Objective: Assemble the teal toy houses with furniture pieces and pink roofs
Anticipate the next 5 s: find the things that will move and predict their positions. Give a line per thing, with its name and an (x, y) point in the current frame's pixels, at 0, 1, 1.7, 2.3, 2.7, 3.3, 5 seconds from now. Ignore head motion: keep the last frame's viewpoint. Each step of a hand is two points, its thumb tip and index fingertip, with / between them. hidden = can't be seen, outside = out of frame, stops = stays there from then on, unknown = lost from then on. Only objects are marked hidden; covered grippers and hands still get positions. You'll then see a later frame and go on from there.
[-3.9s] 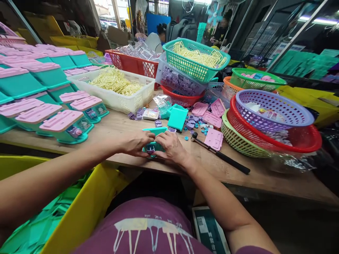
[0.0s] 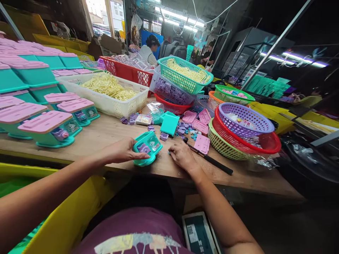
teal toy house body: (147, 147) (148, 148) (151, 147) (152, 146) (152, 145) (154, 144) (145, 140)
small purple house fitting: (144, 148) (145, 149) (147, 150) (148, 148) (149, 147) (151, 148) hidden
left hand: (148, 158)/(134, 159) (152, 158)/(142, 159) (154, 159)/(141, 157) (154, 155)/(141, 156) (154, 154)/(142, 156) (155, 155)/(143, 156) (153, 144)/(141, 148)
right hand: (170, 152)/(169, 153) (153, 153)/(150, 150) (155, 153)/(149, 148) (155, 150)/(151, 149) (155, 150)/(152, 147) (158, 152)/(155, 151) (193, 130)/(191, 130)

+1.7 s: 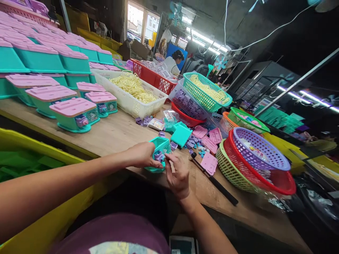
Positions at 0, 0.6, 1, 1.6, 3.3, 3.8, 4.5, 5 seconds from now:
teal toy house body: (159, 153) (161, 152) (160, 151) (162, 150) (154, 144) (154, 152) (158, 146) (148, 146)
small purple house fitting: (159, 157) (160, 154) (160, 154) (162, 155) hidden hidden hidden (141, 149)
small white figurine: hidden hidden hidden hidden hidden (178, 147) (184, 155) (182, 154)
left hand: (164, 167)/(151, 162) (164, 163)/(151, 161) (164, 161)/(151, 160) (165, 163)/(152, 160) (164, 151)/(152, 152) (165, 147)/(161, 148) (161, 149)/(163, 149) (153, 119)/(153, 120)
right hand: (167, 162)/(163, 156) (166, 158)/(163, 156) (167, 158)/(164, 155) (168, 161)/(166, 159) (203, 146)/(200, 145) (177, 149)/(175, 143) (183, 156)/(180, 152) (168, 132)/(167, 128)

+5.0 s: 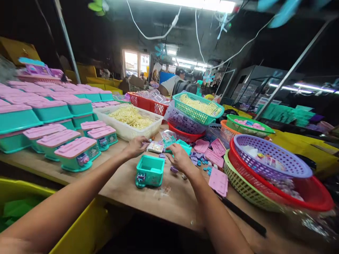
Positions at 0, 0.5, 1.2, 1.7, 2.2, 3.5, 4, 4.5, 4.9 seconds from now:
bunch of yellow furniture pieces: hidden hidden hidden hidden hidden (147, 117) (160, 126) (190, 106) (189, 117)
left hand: (150, 144)/(151, 145) (140, 122)/(138, 119) (140, 126)/(138, 124) (137, 120)/(134, 120) (131, 118)/(129, 116) (147, 109)/(146, 114) (162, 118)/(168, 117) (192, 100)/(193, 99) (190, 111)/(191, 111)
right hand: (166, 154)/(165, 151) (147, 124)/(147, 122) (145, 123)/(147, 123) (145, 115)/(148, 116) (149, 112)/(148, 117) (155, 115)/(155, 121) (164, 122)/(165, 128) (202, 104)/(201, 103) (197, 109)/(198, 107)

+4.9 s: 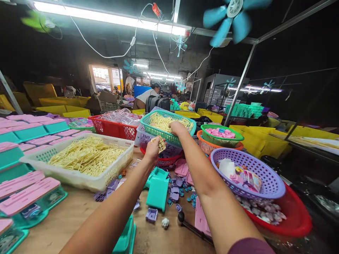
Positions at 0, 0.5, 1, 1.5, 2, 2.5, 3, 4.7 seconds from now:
bunch of yellow furniture pieces: (160, 145) (155, 150) (106, 179) (97, 207) (107, 205) (90, 207) (98, 219) outside
small sticker packet: hidden hidden (135, 171) (123, 188) (127, 189) (95, 199) (105, 203) hidden
left hand: (159, 138)/(162, 136) (154, 141)/(157, 141) (94, 165)/(111, 163) (100, 196)/(107, 190) (112, 197)/(115, 190) (81, 187)/(108, 184) (103, 193)/(117, 187) outside
right hand: (169, 131)/(170, 128) (174, 127)/(175, 126) (103, 175)/(107, 176) (128, 192)/(127, 187) (129, 201)/(130, 201) (110, 204)/(102, 198) (110, 233)/(104, 213) (170, 238)/(172, 240)

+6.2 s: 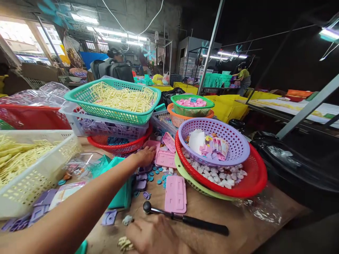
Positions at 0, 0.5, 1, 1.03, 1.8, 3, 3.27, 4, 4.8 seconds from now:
teal toy house body: (82, 248) (82, 248) (82, 248) (82, 248) (82, 248) (79, 235) (71, 246) (87, 228) (86, 232)
bunch of yellow furniture pieces: (126, 244) (153, 161) (152, 164) (152, 164) (122, 162) hidden hidden outside outside
pink toy roof: (166, 159) (166, 159) (166, 159) (166, 159) (166, 159) (166, 159) (166, 159) (148, 168) (141, 250)
left hand: (152, 158)/(159, 152) (158, 149)/(164, 145) (154, 161)/(154, 157) (155, 161)/(154, 157) (109, 157)/(106, 162) outside/(26, 247) outside/(24, 247) outside/(29, 244) outside/(29, 252)
right hand: outside/(131, 234) (158, 160)/(156, 160) (156, 163)/(155, 162) (156, 164)/(155, 162) (126, 150)/(125, 148) outside outside (154, 172)/(155, 171) outside/(128, 250)

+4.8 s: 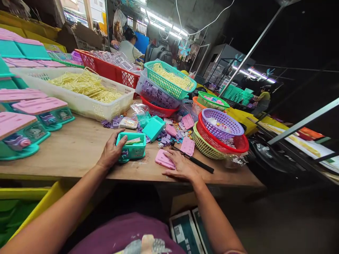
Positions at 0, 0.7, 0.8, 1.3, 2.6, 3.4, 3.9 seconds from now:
teal toy house body: (131, 146) (134, 146) (134, 147) (135, 147) (136, 154) (125, 159) (123, 156)
small purple house fitting: hidden hidden hidden hidden (124, 157) (110, 162) (110, 162)
pink toy roof: (165, 159) (160, 166) (162, 168) (161, 172) (126, 140) (117, 143) (120, 145)
left hand: (127, 137)/(125, 130) (117, 134)/(126, 132) (118, 134)/(126, 132) (118, 134)/(126, 132) (122, 135)/(128, 131) (107, 137)/(116, 133) (105, 137)/(115, 132)
right hand: (164, 171)/(164, 151) (157, 181)/(159, 155) (161, 186)/(156, 156) (170, 189)/(160, 163) (136, 140)/(132, 131) (129, 147)/(130, 133) unknown

